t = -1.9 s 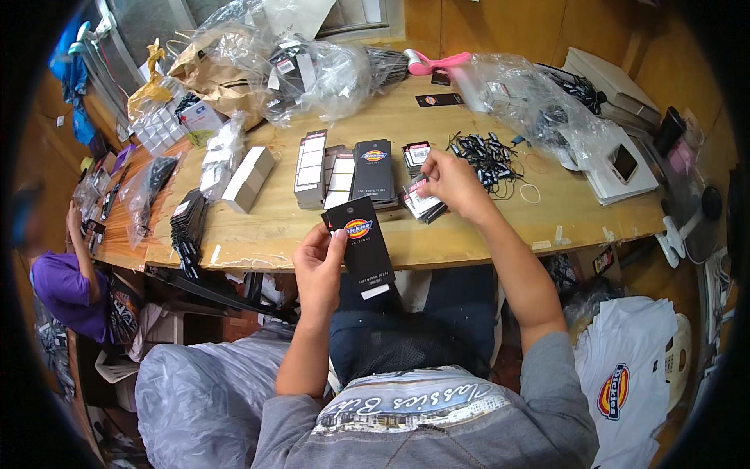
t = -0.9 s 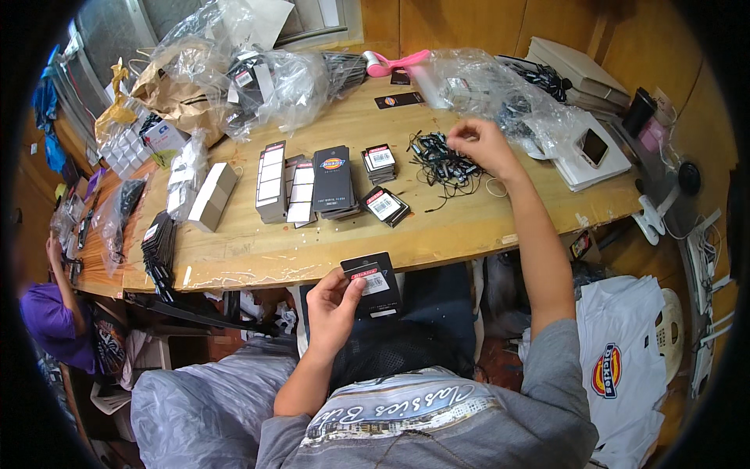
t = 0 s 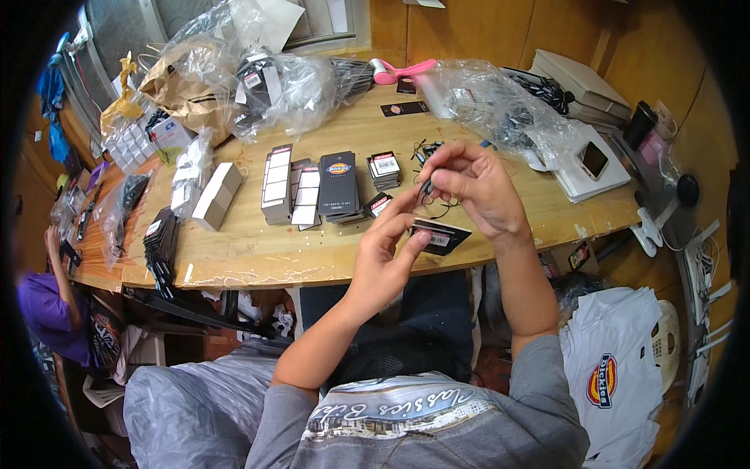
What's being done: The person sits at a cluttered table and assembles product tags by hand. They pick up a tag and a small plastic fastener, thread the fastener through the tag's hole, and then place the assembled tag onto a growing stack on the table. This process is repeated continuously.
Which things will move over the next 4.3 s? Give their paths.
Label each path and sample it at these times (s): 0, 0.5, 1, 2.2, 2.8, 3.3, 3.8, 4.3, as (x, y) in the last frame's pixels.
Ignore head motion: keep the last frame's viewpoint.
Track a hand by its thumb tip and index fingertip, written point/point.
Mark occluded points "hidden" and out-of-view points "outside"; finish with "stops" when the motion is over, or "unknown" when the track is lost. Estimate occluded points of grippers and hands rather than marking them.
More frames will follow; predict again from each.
black Dickies tag with white strip: (438, 237) (375, 290) (358, 324) (335, 315) (310, 302) (354, 310) (344, 285) (329, 271)
small barcode tag: (436, 238) (372, 291) (354, 327) (335, 308) (309, 296) (355, 303) (339, 277) (356, 269)
black string fastener: (425, 190) (448, 269) (414, 293) (382, 306) (480, 269) (474, 261) (425, 260) (377, 260)
left hand: (423, 231)/(426, 220) (363, 287)/(367, 281) (347, 319)/(349, 312) (331, 299)/(335, 290) (302, 284)/(306, 277) (352, 293)/(355, 289) (330, 269)/(330, 257) (350, 267)/(327, 260)
right hand: (440, 178)/(434, 161) (454, 260)/(442, 247) (441, 280)/(436, 256) (392, 318)/(380, 316) (488, 270)/(484, 265) (563, 221)/(552, 219) (424, 255)/(422, 249) (382, 264)/(378, 255)

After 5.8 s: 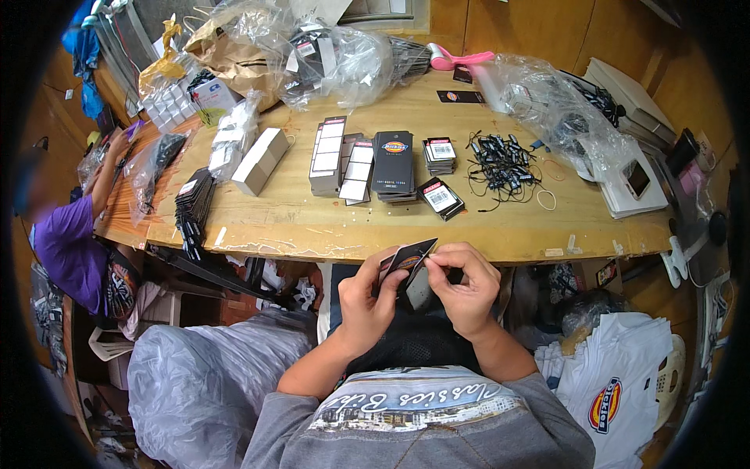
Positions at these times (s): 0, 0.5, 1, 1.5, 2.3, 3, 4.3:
black Dickies tag with white strip: (404, 258) (414, 266) (416, 269) (405, 280) (366, 289) (413, 292) (404, 308)
small barcode tag: (420, 265) (418, 263) (421, 269) (412, 275) (388, 277) (417, 288) hidden
black string fastener: (429, 259) (430, 256) (428, 269) (422, 274) (419, 282) (435, 276) (432, 291)
left hand: (400, 268)/(398, 248) (405, 277)/(414, 252) (406, 273)/(409, 257) (405, 275)/(412, 263) (356, 254)/(355, 254) (415, 274)/(417, 269) (432, 296)/(427, 271)
right hand: (429, 262)/(439, 258) (428, 263)/(440, 260) (426, 273)/(438, 268) (422, 275)/(434, 271) (438, 290)/(433, 284) (446, 273)/(442, 266) (440, 291)/(438, 286)

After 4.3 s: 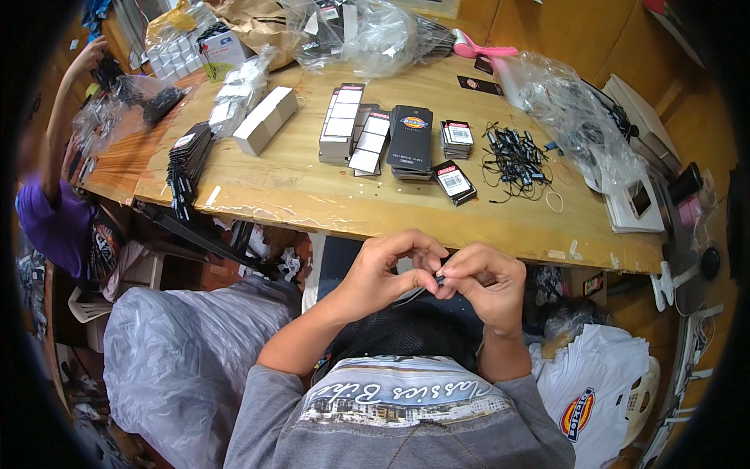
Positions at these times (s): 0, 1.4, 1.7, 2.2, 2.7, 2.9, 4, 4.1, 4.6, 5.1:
black Dickies tag with white strip: (410, 293) (299, 173) stops
black string fastener: (439, 278) (317, 114) (320, 120) stops
long white label tag: hidden (344, 114) (344, 114) (344, 111) (341, 91) (343, 106) (300, 157) (299, 159) (313, 157) (376, 238)
black Dickies tag: (411, 137) (411, 137) (411, 137) (410, 134) (410, 121) (416, 114) (328, 120) (329, 120) (342, 113) (388, 186)
left hand: (440, 283)/(437, 256) (300, 155)/(295, 138) (315, 125)/(313, 109) (347, 117)/(347, 74) (336, 67)/(330, 49) (337, 76)/(334, 62) (314, 103)/(320, 117) (319, 103)/(325, 118) (326, 95)/(333, 104) (365, 164)/(375, 154)
right hand: (449, 278)/(448, 273) (318, 54)/(324, 35) (358, 87)/(363, 70) (418, 137)/(419, 107) (416, 117)/(421, 98) (421, 104)/(424, 90) (403, 179)/(388, 170) (402, 179)/(387, 171) (434, 159)/(428, 135) (464, 178)/(475, 166)

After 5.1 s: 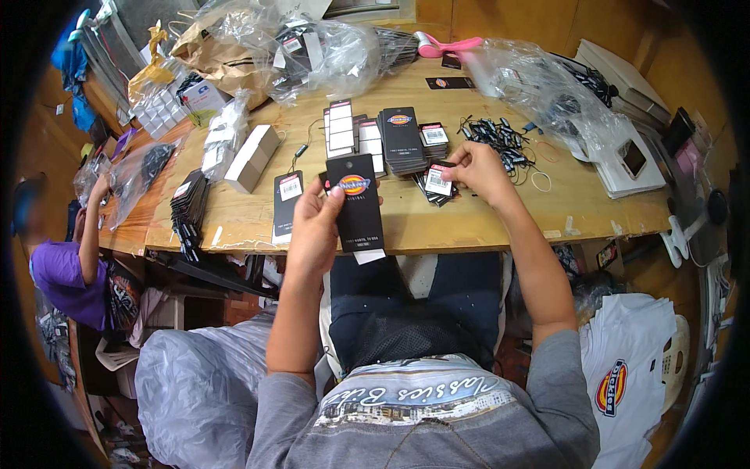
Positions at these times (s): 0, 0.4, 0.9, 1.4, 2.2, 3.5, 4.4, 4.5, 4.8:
long white label tag: (367, 251) (391, 267) (410, 282) (424, 290) (405, 311) hidden hidden hidden hidden
black Dickies tag: (355, 203) (381, 224) (405, 242) (429, 253) (428, 282) (392, 262) (400, 261) (399, 261) (404, 272)
small barcode tag: (439, 179) (447, 170) (410, 236) (435, 247) (432, 281) (409, 253) (410, 262) stops
black string fastener: hidden hidden (492, 156) (538, 127) (468, 235) (427, 247) (419, 260) stops
left hand: (342, 185)/(352, 173) (370, 212)/(377, 200) (403, 235)/(401, 219) (426, 244)/(428, 230) (424, 278)/(432, 266) (400, 264)/(379, 259) (390, 268)/(391, 251) (391, 268)/(392, 250) (397, 279)/(404, 256)
right hand: (446, 177)/(455, 164) (451, 162)/(451, 148) (499, 161)/(496, 153) (533, 131)/(528, 118) (565, 158)/(559, 138) (425, 254)/(430, 256) (419, 267)/(427, 262) stops

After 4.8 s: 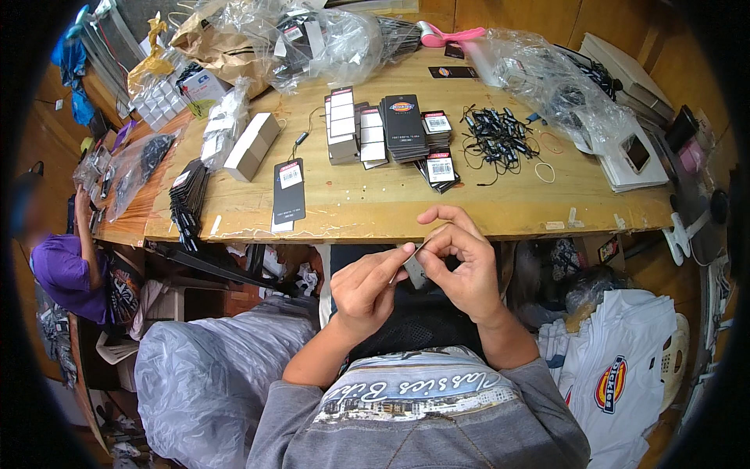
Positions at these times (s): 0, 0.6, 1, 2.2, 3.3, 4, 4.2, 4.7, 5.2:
black Dickies tag: (405, 260) (400, 254) (403, 261) (350, 264) (387, 268) (407, 267) (408, 269) (269, 197) (286, 193)
small barcode tag: (412, 254) (408, 253) (410, 255) (359, 266) hidden hidden hidden (285, 173) (295, 169)
black string fastener: (421, 252) (411, 257) (415, 257) (436, 252) (421, 253) (425, 259) (419, 235) (295, 124) (292, 127)
left hand: (399, 268)/(406, 244) (390, 259)/(391, 244) (393, 269)/(399, 255) (338, 248)/(338, 245) (405, 259)/(400, 244) (419, 271)/(407, 236) (408, 279)/(398, 248) (283, 175)/(267, 164) (302, 173)/(269, 151)
right hand: (419, 257)/(428, 255) (414, 260)/(425, 254) (413, 265)/(424, 258) (439, 256)/(432, 248) (429, 252)/(432, 244) (430, 255)/(432, 249) (428, 231)/(429, 222) (296, 91)/(292, 94) (280, 88)/(277, 89)

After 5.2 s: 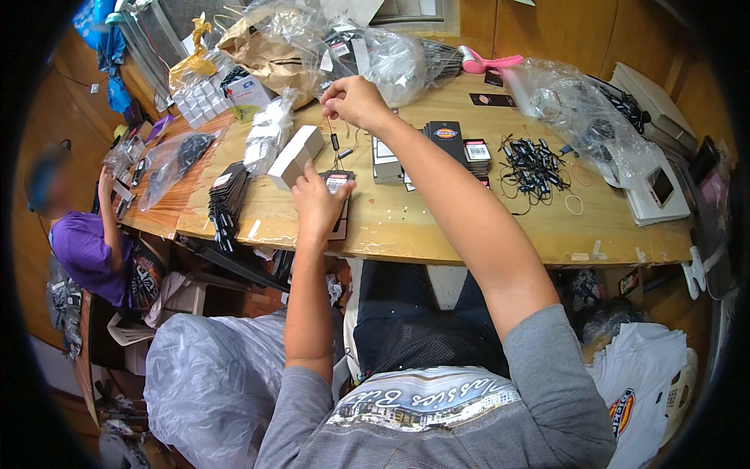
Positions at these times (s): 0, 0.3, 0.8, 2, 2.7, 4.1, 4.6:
black Dickies tag: (337, 209) (334, 192) (339, 204) stops
long white label tag: (386, 151) (386, 151) (386, 151) (395, 116) (455, 239) hidden hidden
black Dickies tag: (445, 141) (445, 141) (445, 141) (448, 130) (408, 186) (454, 278) (480, 276)
small barcode tag: (478, 196) (478, 196) (478, 196) (478, 196) (479, 195) (463, 260) (493, 256)
black string fastener: hidden hidden hidden hidden hidden (523, 182) (538, 154)
left hand: (342, 187)/(311, 163) (338, 190)/(318, 171) (352, 153)/(330, 145) (367, 90)/(358, 80) (388, 149)/(387, 142) (452, 250)/(448, 244) (485, 240)/(488, 235)
right hand: (327, 103)/(325, 103) (338, 104)/(330, 84) (448, 112)/(446, 97) (443, 101)/(440, 88) (480, 194)/(489, 176) (525, 188)/(523, 178) (544, 159)/(541, 152)

